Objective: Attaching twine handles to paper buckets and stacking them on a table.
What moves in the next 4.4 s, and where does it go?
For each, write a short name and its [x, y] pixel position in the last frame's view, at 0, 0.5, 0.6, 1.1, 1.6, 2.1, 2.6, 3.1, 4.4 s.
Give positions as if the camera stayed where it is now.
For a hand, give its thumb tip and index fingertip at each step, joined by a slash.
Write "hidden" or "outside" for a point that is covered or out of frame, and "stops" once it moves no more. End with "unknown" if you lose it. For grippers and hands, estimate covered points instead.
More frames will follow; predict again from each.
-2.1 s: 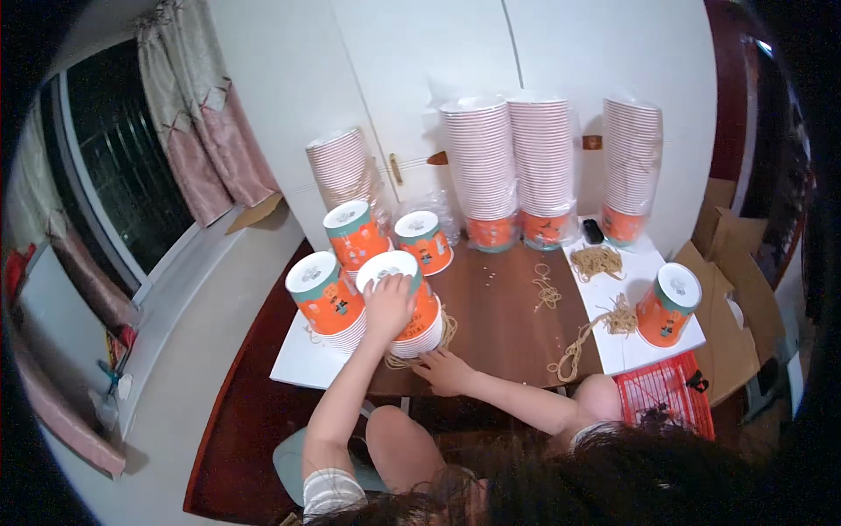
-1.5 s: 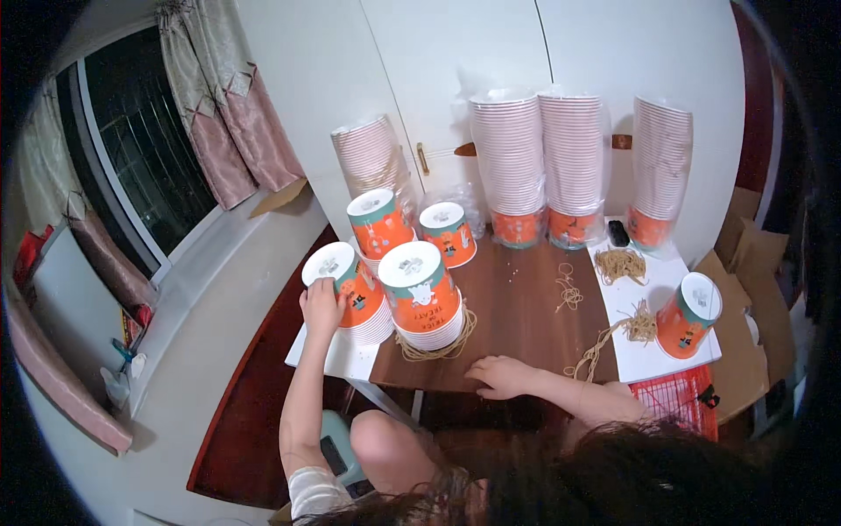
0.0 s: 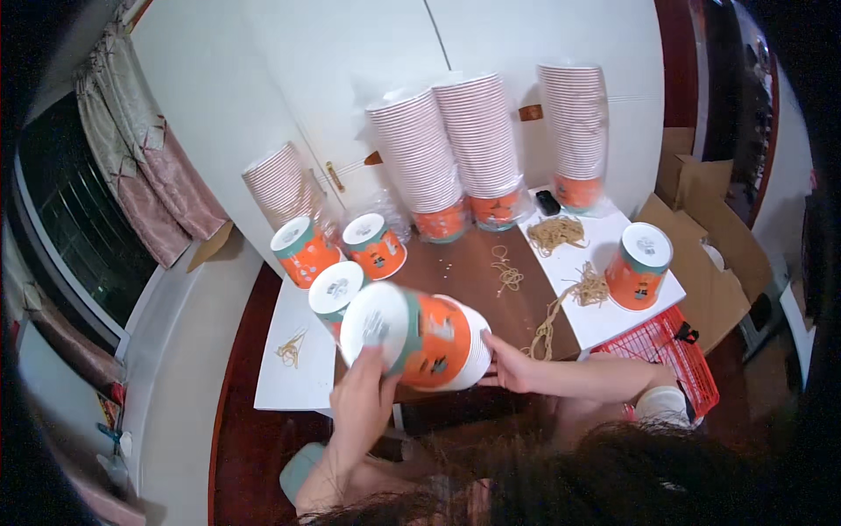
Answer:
orange paper bucket with twine handle: [342, 296] [342, 296] [342, 296] [342, 296] [342, 296] [342, 296] [331, 316] [310, 330] [326, 324]
stack of buckets with twine handles: [376, 340] [376, 340] [376, 340] [376, 340] [376, 340] [376, 340] [356, 346] [337, 357] [346, 355]
stack of orange paper buckets: [420, 342] [470, 298] [462, 316] [449, 313] stops
orange paper bucket: hidden [464, 274] [459, 261] [419, 162] [441, 237] [430, 243] stops
orange paper bucket: hidden hidden hidden hidden hidden [452, 290] [433, 294] [482, 185] [498, 228]
loose tangle of twine: [505, 270] [505, 270] [505, 270] [505, 270] [519, 269] [559, 269] [559, 269] hidden hidden
left hand: [391, 378]/[379, 361] [426, 288]/[415, 275] [418, 274]/[406, 262] [354, 172]/[345, 165] [413, 245]/[408, 238] [399, 249]/[390, 242] [335, 324]/[333, 299] [315, 332]/[314, 313] [353, 227]/[329, 193]
right hand: [483, 331]/[469, 344] [482, 309]/[470, 319] [481, 307]/[468, 318] [484, 297]/[484, 293] [523, 284]/[520, 277] [471, 314]/[454, 279] [453, 302]/[453, 286] [497, 187]/[500, 175] [469, 299]/[464, 274]

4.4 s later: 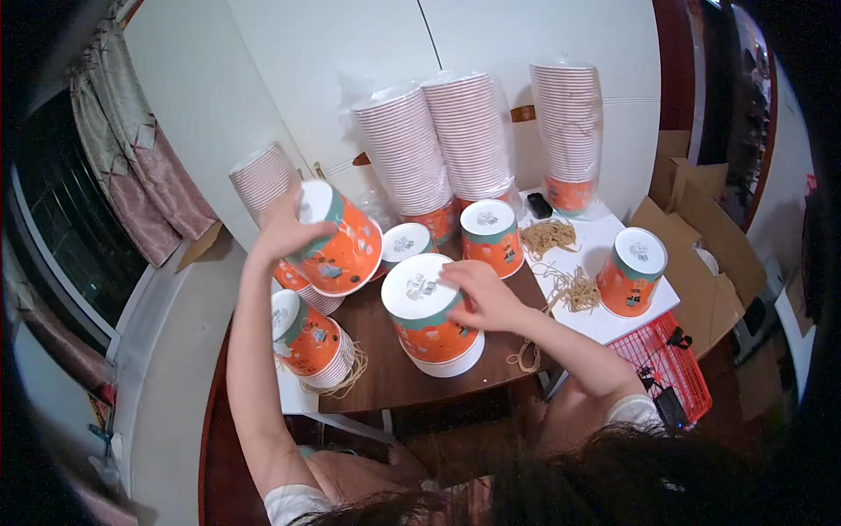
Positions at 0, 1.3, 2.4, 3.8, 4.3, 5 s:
orange paper bucket: [331, 239] [351, 292] stops
orange paper bucket: [430, 306] [517, 262] [482, 291] [449, 204] stops
orange paper bucket: hidden [443, 306] [353, 231] [363, 233] stops
orange paper bucket: hidden hidden hidden [408, 317] [407, 299] [364, 163]
left hand: [334, 229]/[311, 193] [451, 325]/[434, 265] [351, 208]/[334, 188] [418, 316]/[407, 254] [413, 303]/[403, 239] [367, 143]/[339, 112]
right hand: [454, 305]/[449, 278] [531, 244]/[535, 237] [494, 297]/[496, 287] [462, 274]/[468, 247] [458, 300]/[465, 268] [428, 331]/[412, 297]

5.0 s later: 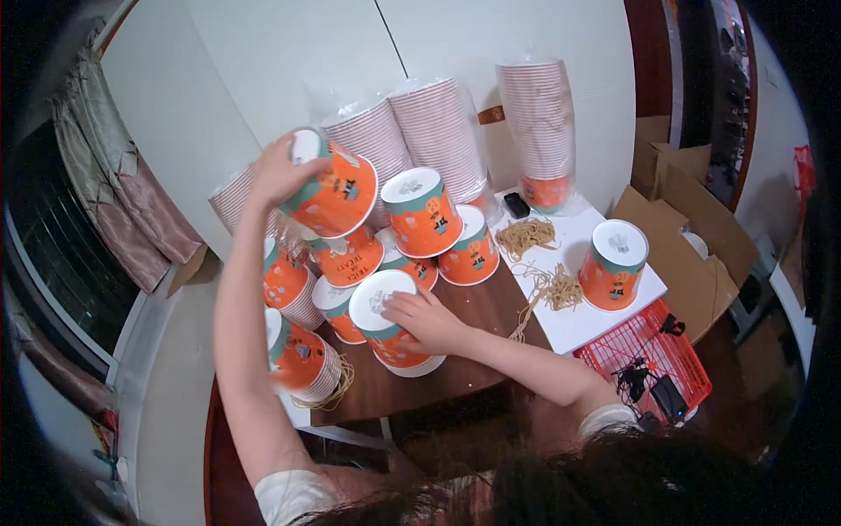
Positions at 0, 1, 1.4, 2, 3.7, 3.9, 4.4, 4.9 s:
stack of orange paper buckets: [398, 325] [379, 337] [365, 366] [313, 434] [352, 397] [355, 401] [355, 445] [371, 445]
orange paper bucket: [393, 317] [381, 314] [375, 304] [375, 317] [374, 341] stops
orange paper bucket: hidden hidden hidden hidden [443, 299] [446, 310] [431, 312] [431, 312]
orange paper bucket: hidden hidden hidden hidden hidden hidden [363, 384] [388, 281]
left hand: [327, 164]/[300, 135] [348, 330]/[321, 298] [350, 377]/[359, 362] [322, 470]/[328, 454] [347, 420]/[356, 398] [349, 426]/[359, 404] [342, 439]/[354, 415] [356, 461]/[367, 440]
right hand: [405, 343]/[386, 311] [403, 313]/[404, 300] [406, 298]/[409, 284] [393, 310]/[393, 302] [454, 312]/[455, 303] [435, 347]/[423, 304] [422, 361]/[420, 350] [410, 279]/[407, 260]

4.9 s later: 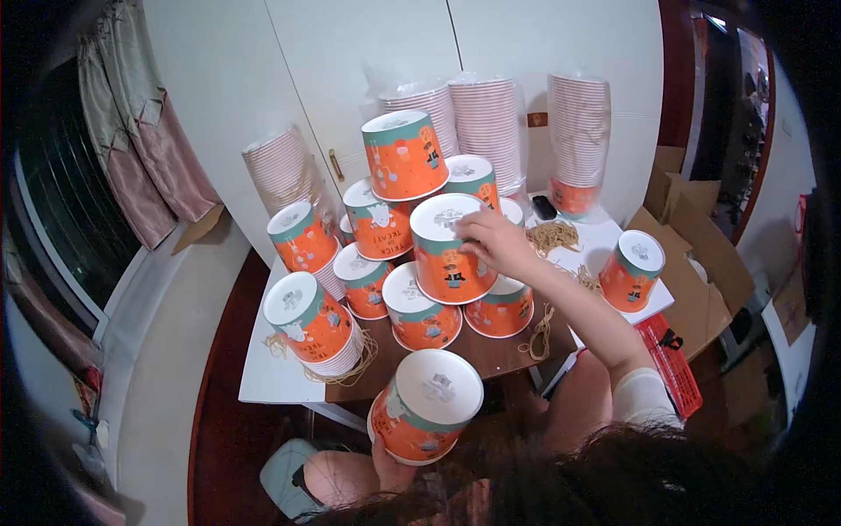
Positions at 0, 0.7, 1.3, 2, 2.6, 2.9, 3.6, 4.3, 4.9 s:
stack of orange paper buckets: [424, 409] [447, 393] [464, 403] [448, 412] [425, 413] [420, 409] [383, 399] [259, 365] [271, 357]
orange paper bucket: hidden hidden [478, 372] [469, 149] [462, 165] [580, 212] [548, 332] [502, 403] [462, 442]
left hand: [377, 435]/[390, 414] [391, 420]/[407, 397] [408, 411]/[425, 386] [392, 422]/[414, 404] [353, 419]/[375, 401] [356, 401]/[377, 384] [310, 424]/[318, 398] [243, 398]/[250, 381] [332, 417]/[333, 405]
right hand: [470, 251]/[471, 233] [508, 308]/[522, 267] [521, 382]/[524, 372] [490, 132]/[489, 118] [503, 148]/[504, 136] [601, 210]/[605, 205] [607, 346]/[614, 339] [546, 413]/[550, 405] [519, 414]/[511, 424]

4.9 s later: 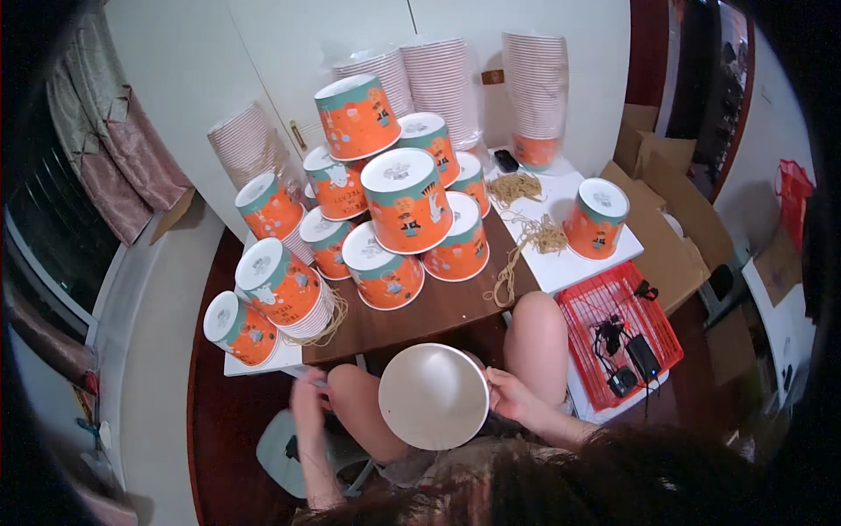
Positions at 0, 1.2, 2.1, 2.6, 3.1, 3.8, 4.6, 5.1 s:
orange paper bucket: [434, 396] [462, 384] stops
piece of twine: hidden [509, 268] [528, 179] [486, 232] [435, 356] [434, 403] [423, 401] [423, 403]
left hand: [307, 381]/[308, 370] [420, 363]/[414, 349] [507, 240]/[506, 237] [494, 264]/[483, 235] [385, 392]/[395, 398] [433, 412]/[430, 410] [412, 409]/[407, 409] [413, 414]/[410, 411]
right hand: [488, 365]/[481, 375] [510, 253]/[515, 253] [536, 95]/[536, 102] [503, 224]/[502, 226] [493, 317]/[496, 316] [441, 416]/[435, 404] [436, 406]/[430, 399] [434, 404]/[432, 400]

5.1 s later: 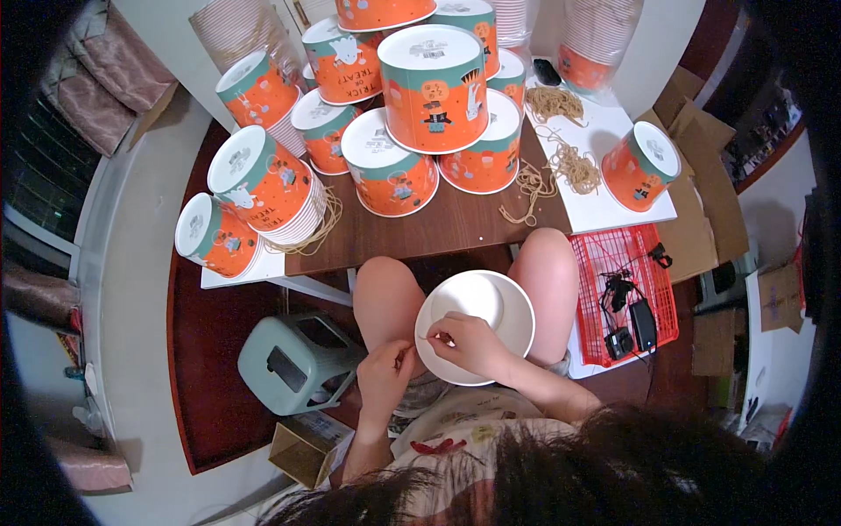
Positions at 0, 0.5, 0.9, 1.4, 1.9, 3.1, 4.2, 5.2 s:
left hand: [410, 349]/[406, 345] [411, 349]/[408, 343] [411, 348]/[409, 335] [410, 346]/[410, 334] [395, 346]/[397, 340] [427, 329]/[430, 330] [415, 331]/[406, 322] [400, 335]/[400, 324]

